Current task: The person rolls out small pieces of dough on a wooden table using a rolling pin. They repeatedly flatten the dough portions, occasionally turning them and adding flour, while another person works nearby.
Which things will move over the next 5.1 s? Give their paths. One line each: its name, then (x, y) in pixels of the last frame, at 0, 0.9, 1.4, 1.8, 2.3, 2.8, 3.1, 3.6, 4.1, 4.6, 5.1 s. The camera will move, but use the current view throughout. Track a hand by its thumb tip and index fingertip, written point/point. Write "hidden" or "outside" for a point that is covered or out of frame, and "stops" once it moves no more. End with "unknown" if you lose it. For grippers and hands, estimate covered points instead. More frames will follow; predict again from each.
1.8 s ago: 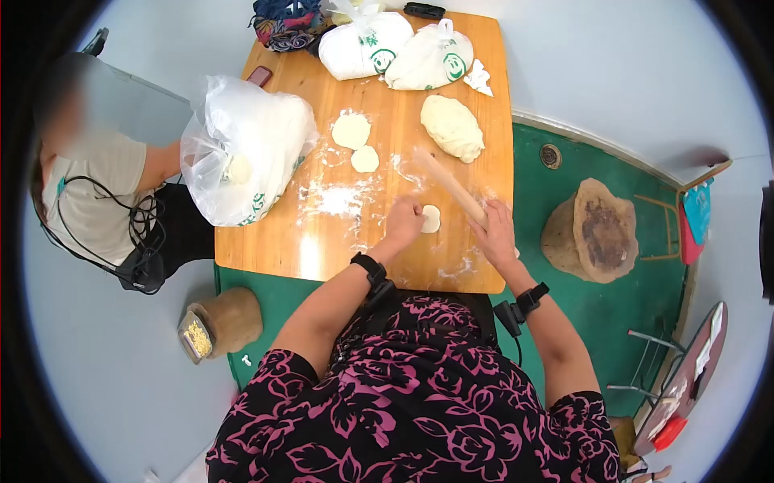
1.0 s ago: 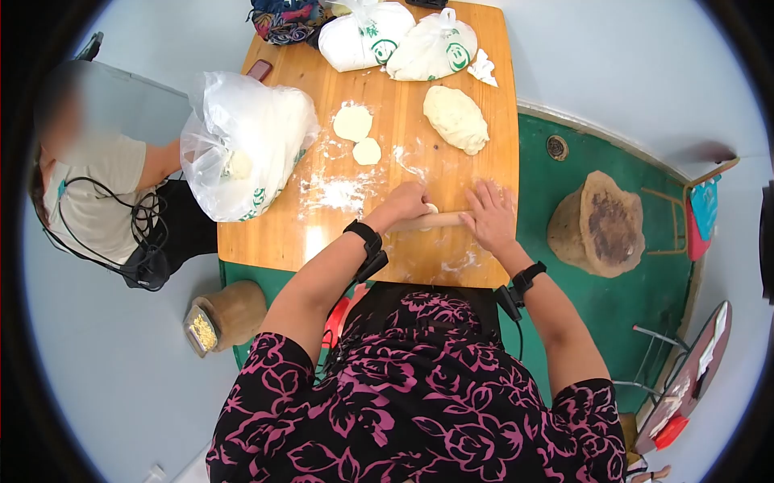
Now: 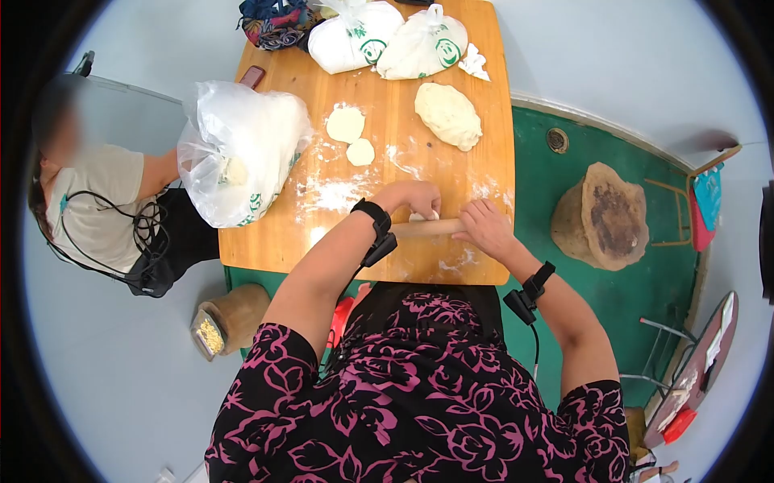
left hand: (430, 222)/(433, 217) (420, 213)/(414, 209) (424, 212)/(419, 205) (418, 224)/(417, 218) (409, 220)/(403, 217) (419, 218)/(420, 211) (418, 210)/(417, 206) (426, 209)/(425, 204) (429, 210)/(428, 209) (430, 209)/(425, 208) (425, 220)/(422, 214)
right hand: (457, 239)/(466, 219) (452, 237)/(461, 208) (452, 226)/(457, 200) (461, 244)/(465, 223) (453, 242)/(463, 212) (459, 246)/(468, 223) (453, 206)/(463, 180) (454, 216)/(462, 189) (454, 219)/(463, 192) (458, 220)/(466, 195) (465, 245)/(467, 227)

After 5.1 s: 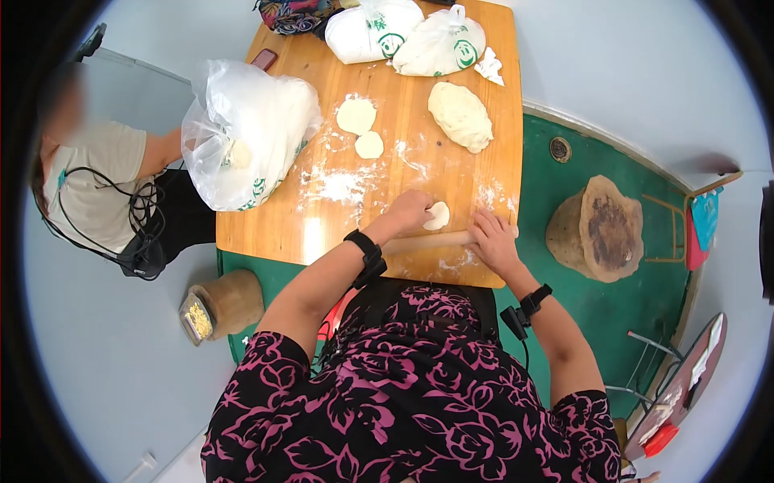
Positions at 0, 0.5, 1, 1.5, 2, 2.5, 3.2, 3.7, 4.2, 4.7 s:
wooden rolling pin: (447, 239) (441, 219) (436, 212) (436, 214) (440, 239) (437, 225) (434, 232) (438, 236) (441, 240) (442, 233)
small piece of dough: (437, 216) (429, 218) (427, 221) (427, 221) (420, 227) (419, 222) stops
left hand: (430, 218)/(426, 212) (424, 212)/(420, 208) (424, 206)/(419, 205) (425, 203)/(419, 202) (422, 215)/(417, 214) (415, 204)/(409, 204) (420, 220)/(414, 214) (426, 215)/(423, 207) (417, 221)/(415, 212) (414, 219)/(411, 213)
right hand: (467, 246)/(471, 228) (454, 213)/(463, 189) (453, 196)/(461, 167) (451, 198)/(462, 173) (468, 243)/(471, 227) (456, 216)/(465, 191) (456, 229)/(465, 201) (458, 239)/(463, 211) (458, 240)/(459, 212) (458, 232)/(459, 203)

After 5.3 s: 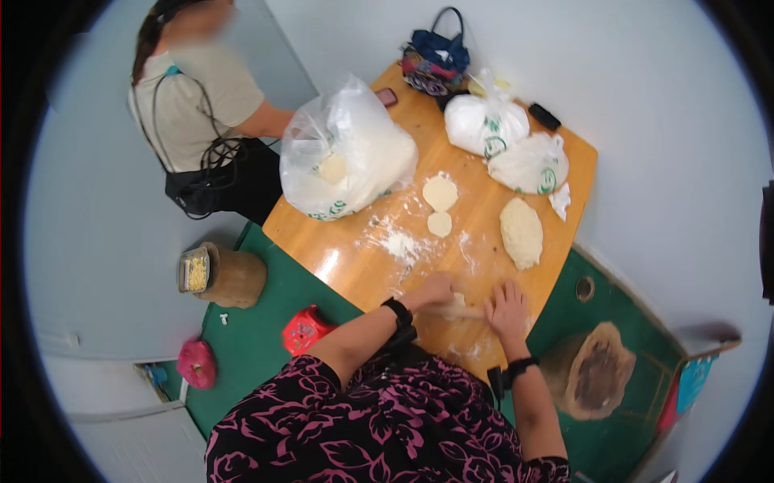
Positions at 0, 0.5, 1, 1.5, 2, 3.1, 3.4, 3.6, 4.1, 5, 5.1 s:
wooden rolling pin: (467, 312) (464, 321) (466, 313) (463, 315) (462, 314) (453, 320) (454, 307) (454, 323) (454, 321) (452, 312) (450, 307)
small piece of dough: (453, 305) (454, 308) (447, 311) (447, 309) (445, 309) stops
left hand: (451, 297)/(449, 294) (452, 303)/(453, 298) (450, 304)/(447, 299) (447, 301)/(443, 299) (446, 299)/(444, 296) (436, 308)/(433, 306) (439, 300)/(438, 297) (436, 304)/(434, 301) (441, 303)/(436, 301) (441, 299)/(438, 298) (437, 300)/(431, 299)
right hand: (486, 302)/(499, 285) (485, 330)/(496, 314) (479, 317)/(495, 297) (481, 316)/(497, 296) (475, 317)/(488, 301) (471, 327)/(480, 311) (465, 304)/(478, 284) (466, 331)/(477, 307) (468, 328)/(477, 305) (465, 304)/(478, 290) (464, 294)/(478, 279)

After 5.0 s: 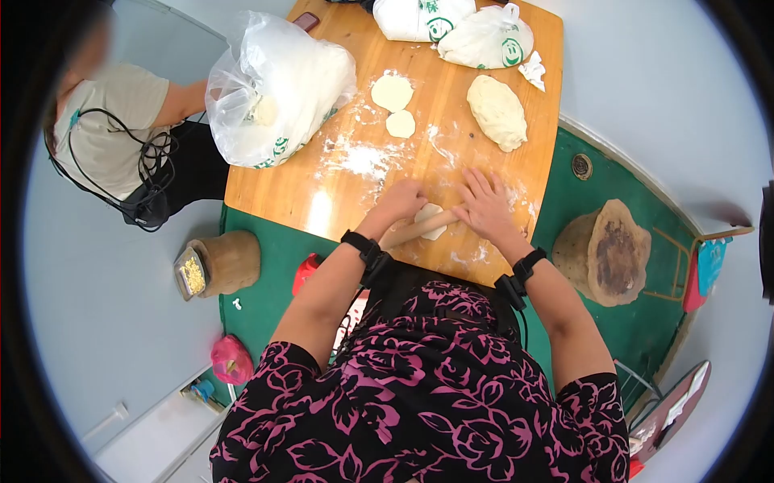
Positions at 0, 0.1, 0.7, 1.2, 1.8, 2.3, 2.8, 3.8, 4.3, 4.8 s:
wooden rolling pin: (443, 219) (438, 213) (454, 232) (451, 225) (445, 215) (445, 215) (455, 227) (458, 224) (462, 227) (455, 222)
right hand: (454, 206)/(465, 186) (449, 195)/(461, 174) (471, 235)/(474, 215) (465, 223)/(474, 198) (459, 189)/(465, 164) (455, 198)/(463, 176) (476, 234)/(483, 216) (471, 234)/(476, 212) (475, 238)/(484, 220) (464, 235)/(473, 203)

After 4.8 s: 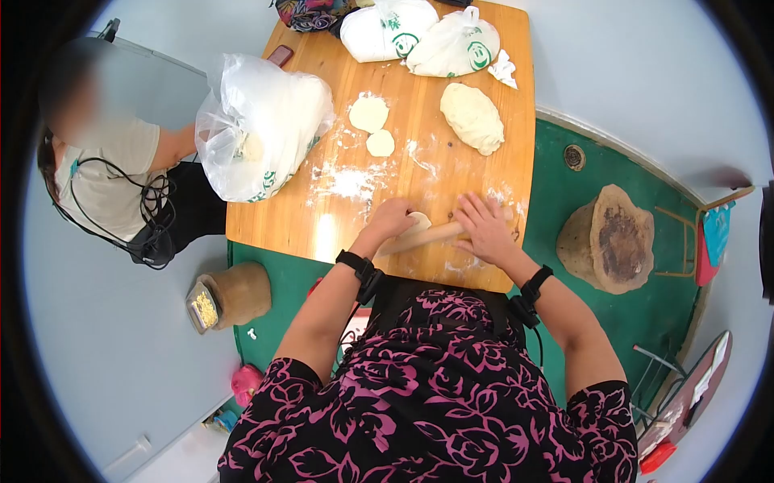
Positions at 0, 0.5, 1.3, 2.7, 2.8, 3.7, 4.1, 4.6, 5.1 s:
wooden rolling pin: (443, 232) (436, 219) (454, 245) (452, 228) (450, 218) (458, 221) (453, 220) (462, 247) (453, 219)
small piece of dough: (416, 226) (413, 225) (417, 231) (433, 221) (435, 223) (427, 214) (425, 212) (435, 224) (436, 230)
left hand: (414, 221)/(409, 216) (405, 220)/(398, 218) (422, 229)/(419, 222) (430, 213)/(421, 213) (433, 214)/(422, 213) (417, 214)/(411, 210) (420, 209)/(414, 208) (433, 221)/(434, 211) (435, 219)/(433, 215)
right hand: (453, 243)/(459, 210) (446, 214)/(451, 184) (478, 248)/(478, 233) (464, 235)/(468, 203) (457, 217)/(462, 186) (468, 230)/(477, 206) (464, 231)/(474, 200) (477, 252)/(479, 237) (457, 228)/(463, 194)

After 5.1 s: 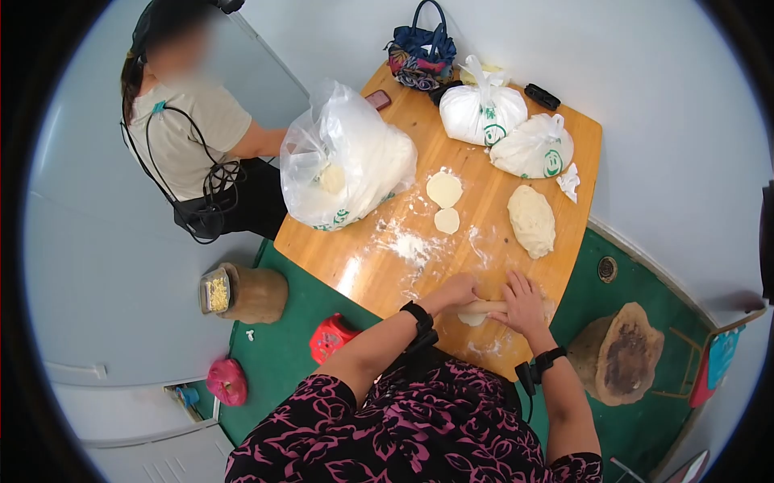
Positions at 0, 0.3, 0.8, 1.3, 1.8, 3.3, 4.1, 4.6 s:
left hand: (474, 302)/(473, 297) (475, 304)/(473, 298) (470, 299)/(468, 295) (470, 300)/(466, 294) (475, 291)/(470, 290) (465, 277)/(460, 247) (459, 281)/(454, 255) (457, 278)/(453, 250)

